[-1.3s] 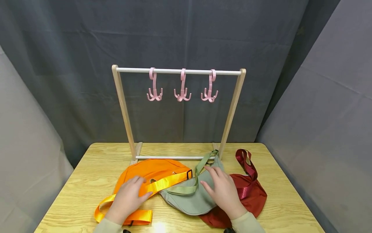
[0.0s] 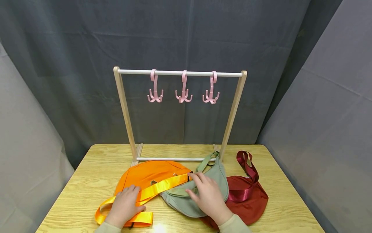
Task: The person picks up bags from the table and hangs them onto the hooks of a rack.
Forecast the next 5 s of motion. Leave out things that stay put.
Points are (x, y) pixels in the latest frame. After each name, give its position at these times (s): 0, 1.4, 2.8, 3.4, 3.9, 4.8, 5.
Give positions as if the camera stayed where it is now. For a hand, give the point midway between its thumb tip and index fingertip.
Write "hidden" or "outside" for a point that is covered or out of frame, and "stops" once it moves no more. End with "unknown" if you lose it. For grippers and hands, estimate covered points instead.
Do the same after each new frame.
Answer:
right hand: (192, 180) (178, 190) (172, 188) (172, 187) (173, 188) (168, 188) (167, 188)

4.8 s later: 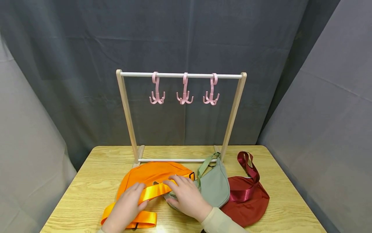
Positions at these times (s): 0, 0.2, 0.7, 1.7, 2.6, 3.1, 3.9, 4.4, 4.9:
left hand: (154, 193) (155, 192) (158, 192) (162, 194) (160, 192) (158, 190) (158, 184) stops
right hand: (170, 189) (169, 189) (165, 189) (165, 190) (168, 188) (171, 184) (177, 177) stops

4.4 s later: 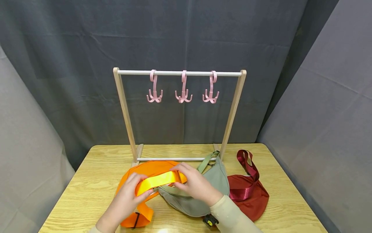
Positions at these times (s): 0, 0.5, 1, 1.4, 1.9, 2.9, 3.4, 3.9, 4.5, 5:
left hand: (158, 183) (156, 183) (156, 183) (157, 181) (156, 176) (156, 169) (156, 165) (154, 162) (156, 152) (156, 150)
right hand: (177, 176) (178, 174) (180, 174) (181, 170) (180, 168) (181, 162) (180, 158) (180, 156) (181, 149) (181, 144)

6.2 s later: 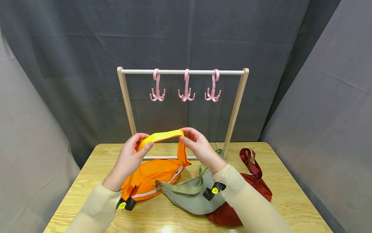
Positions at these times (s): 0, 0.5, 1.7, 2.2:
left hand: (159, 140) (159, 135) (158, 130) (157, 129)
right hand: (184, 134) (185, 131) (184, 127) (184, 125)

